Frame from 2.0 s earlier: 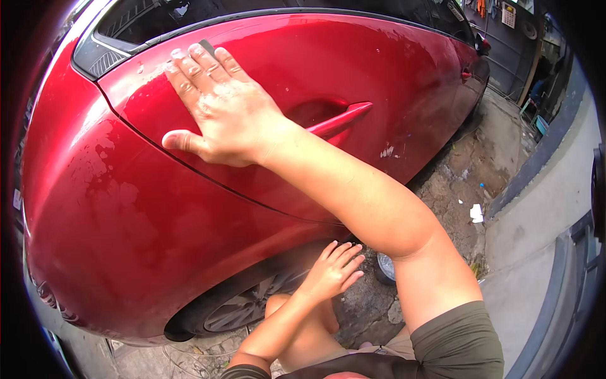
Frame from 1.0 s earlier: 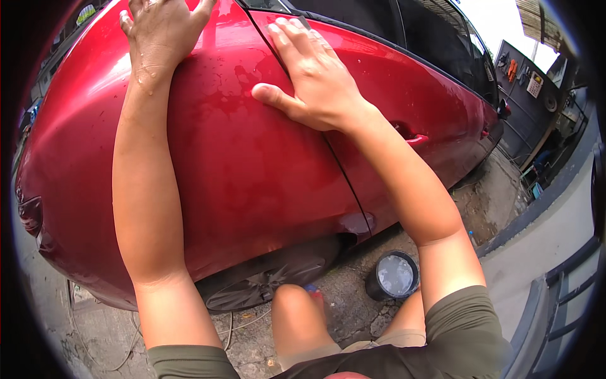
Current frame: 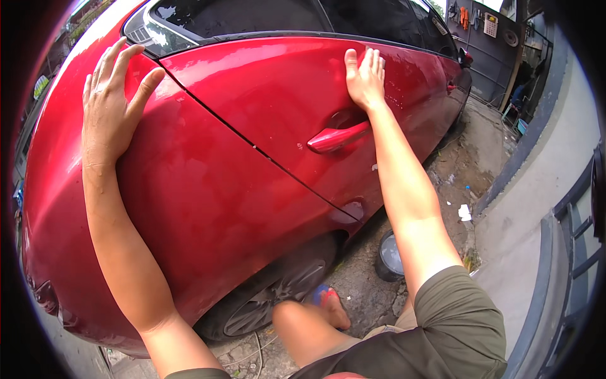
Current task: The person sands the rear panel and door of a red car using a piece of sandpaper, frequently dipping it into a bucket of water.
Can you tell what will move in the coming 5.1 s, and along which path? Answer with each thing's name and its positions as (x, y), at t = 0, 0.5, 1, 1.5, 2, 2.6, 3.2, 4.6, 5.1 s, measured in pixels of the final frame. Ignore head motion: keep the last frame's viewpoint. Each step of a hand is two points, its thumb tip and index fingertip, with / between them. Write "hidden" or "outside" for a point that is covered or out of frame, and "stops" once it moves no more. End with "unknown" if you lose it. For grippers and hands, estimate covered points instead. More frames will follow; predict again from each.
small gray sandpaper sheet: (236, 68) (242, 78) (212, 111) (243, 90) (230, 145) (310, 192) (310, 169) (241, 157) (334, 186)
left hand: (157, 74)/(135, 47) (174, 120)/(162, 71) (165, 112)/(181, 83) (201, 134)/(192, 75) (165, 107)/(182, 77) (217, 116)/(218, 73) (276, 191)/(280, 126) (260, 82)/(253, 59) unknown
right hand: (318, 59)/(348, 42) (226, 141)/(250, 67) (205, 141)/(237, 66) (212, 170)/(229, 91) (214, 228)/(217, 153) (303, 243)/(292, 195) (296, 224)/(315, 165) (262, 246)/(231, 174) (337, 224)/(320, 186)

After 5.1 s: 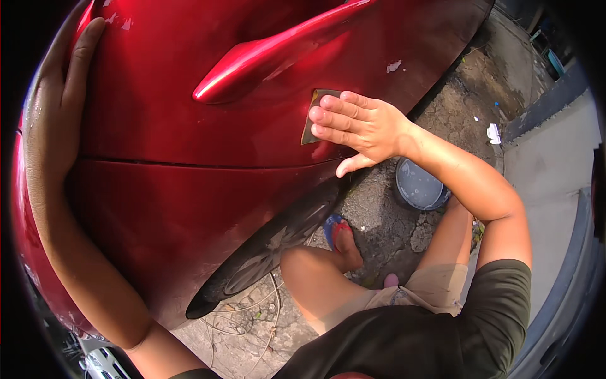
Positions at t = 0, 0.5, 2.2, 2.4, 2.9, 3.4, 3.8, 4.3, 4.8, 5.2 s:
small gray sandpaper sheet: (322, 117) (276, 127) hidden (379, 108) (449, 25) outside outside outside outside outside
right hand: (332, 177)/(295, 123) (297, 164)/(314, 77) (376, 128)/(387, 115) (377, 120)/(395, 98) (393, 47)/(424, 24) outside (395, 31)/outside outside outside outside

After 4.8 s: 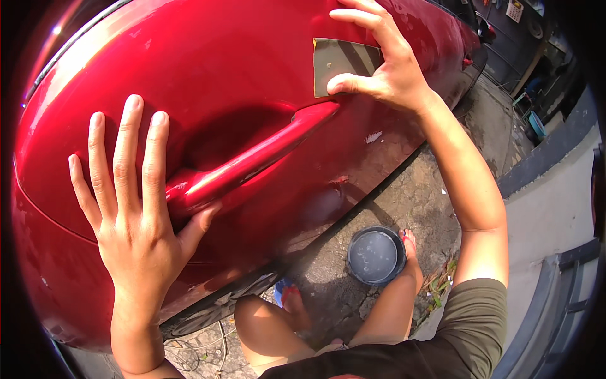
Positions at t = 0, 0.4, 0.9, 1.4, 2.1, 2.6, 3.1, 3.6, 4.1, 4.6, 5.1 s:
small gray sandpaper sheet: (345, 66) (290, 80) (302, 76) (370, 83) (375, 98) (312, 149) (354, 174) (376, 253) (378, 212) (391, 148) (398, 18)
left hand: (195, 200)/(155, 118) (188, 200)/(152, 119) (186, 202)/(152, 117) (190, 197)/(155, 112) (198, 189)/(165, 106) (295, 293)/(294, 270) (325, 354)/(332, 346) (323, 373)/(339, 367) (373, 340)/(384, 332) (242, 279)/(233, 274) (104, 191)/(62, 154)
right hand: (324, 90)/(326, 12) (301, 102)/(306, 12) (299, 104)/(310, 6) (345, 98)/(389, 42) (358, 89)/(371, 82) (278, 195)/(314, 133) (369, 170)/(367, 166) (374, 253)/(375, 251) (385, 211)/(381, 203) (95, 158)/(57, 150) (376, 37)/(382, 3)

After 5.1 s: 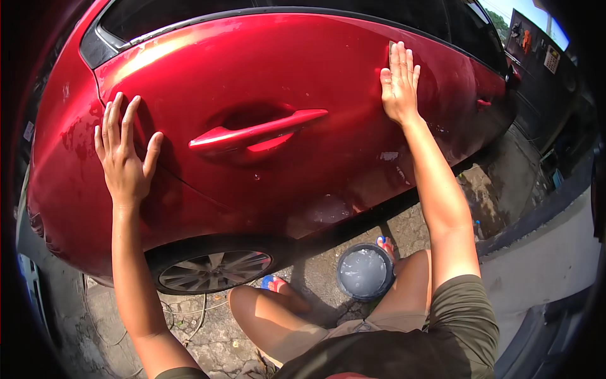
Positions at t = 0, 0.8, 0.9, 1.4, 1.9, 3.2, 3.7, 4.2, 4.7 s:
small gray sandpaper sheet: (392, 54) (211, 66) (266, 59) (303, 71) (304, 68) (239, 44) (378, 42) (442, 65) (406, 52)
left hand: (156, 133)/(137, 98) (142, 141)/(123, 107) (142, 141)/(123, 107) (137, 140)/(121, 108) (137, 140)/(120, 108) (135, 144)/(112, 111) (142, 126)/(118, 91) (222, 90)/(209, 37) (271, 92)/(262, 28)
right hand: (373, 69)/(381, 41) (218, 97)/(208, 61) (295, 75)/(279, 51) (314, 106)/(310, 70) (317, 120)/(314, 65) (256, 86)/(274, 27) (336, 66)/(359, 29) (397, 59)/(419, 47) (366, 72)/(389, 48)

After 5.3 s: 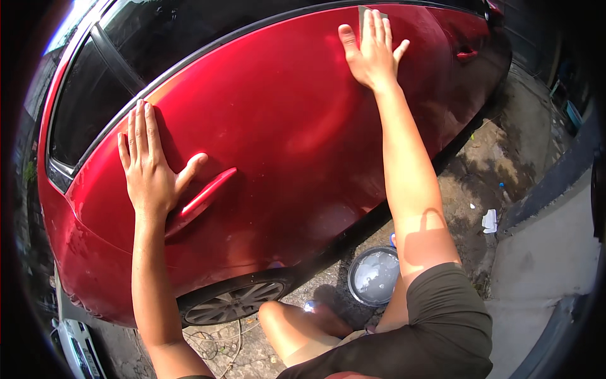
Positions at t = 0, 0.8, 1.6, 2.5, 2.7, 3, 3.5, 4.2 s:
small gray sandpaper sheet: (369, 22) (428, 64) (364, 67) (286, 191) (410, 135) (382, 197) (375, 267) (393, 145)
right hand: (302, 55)/(335, 18) (379, 71)/(405, 57) (315, 117)/(343, 76) (289, 208)/(300, 172) (395, 142)/(405, 134) (394, 197)/(389, 194) (373, 264)/(373, 259) (393, 145)/(390, 130)

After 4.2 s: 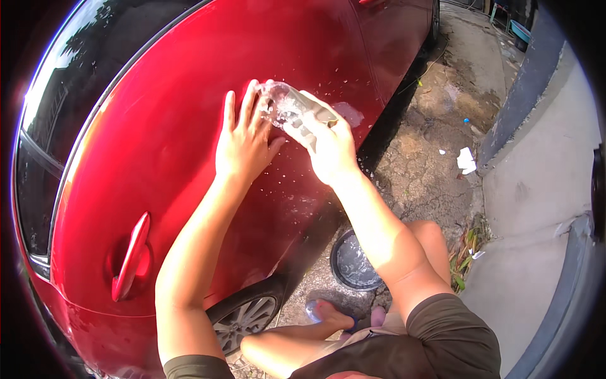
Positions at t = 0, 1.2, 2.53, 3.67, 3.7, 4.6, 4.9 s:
small gray sandpaper sheet: (312, 119) (340, 265) (289, 200) outside outside outside outside
left hand: (278, 141)/(276, 97) (336, 295)/(326, 290) (174, 314)/(148, 294) (155, 261)/(126, 240) (155, 261)/(125, 241) (155, 254)/(129, 277) (151, 256)/(124, 274)
right hand: (311, 119)/(304, 104) (350, 263)/(346, 259) (276, 223)/(300, 191) outside (249, 4)/outside (270, 7)/outside (281, 6)/outside

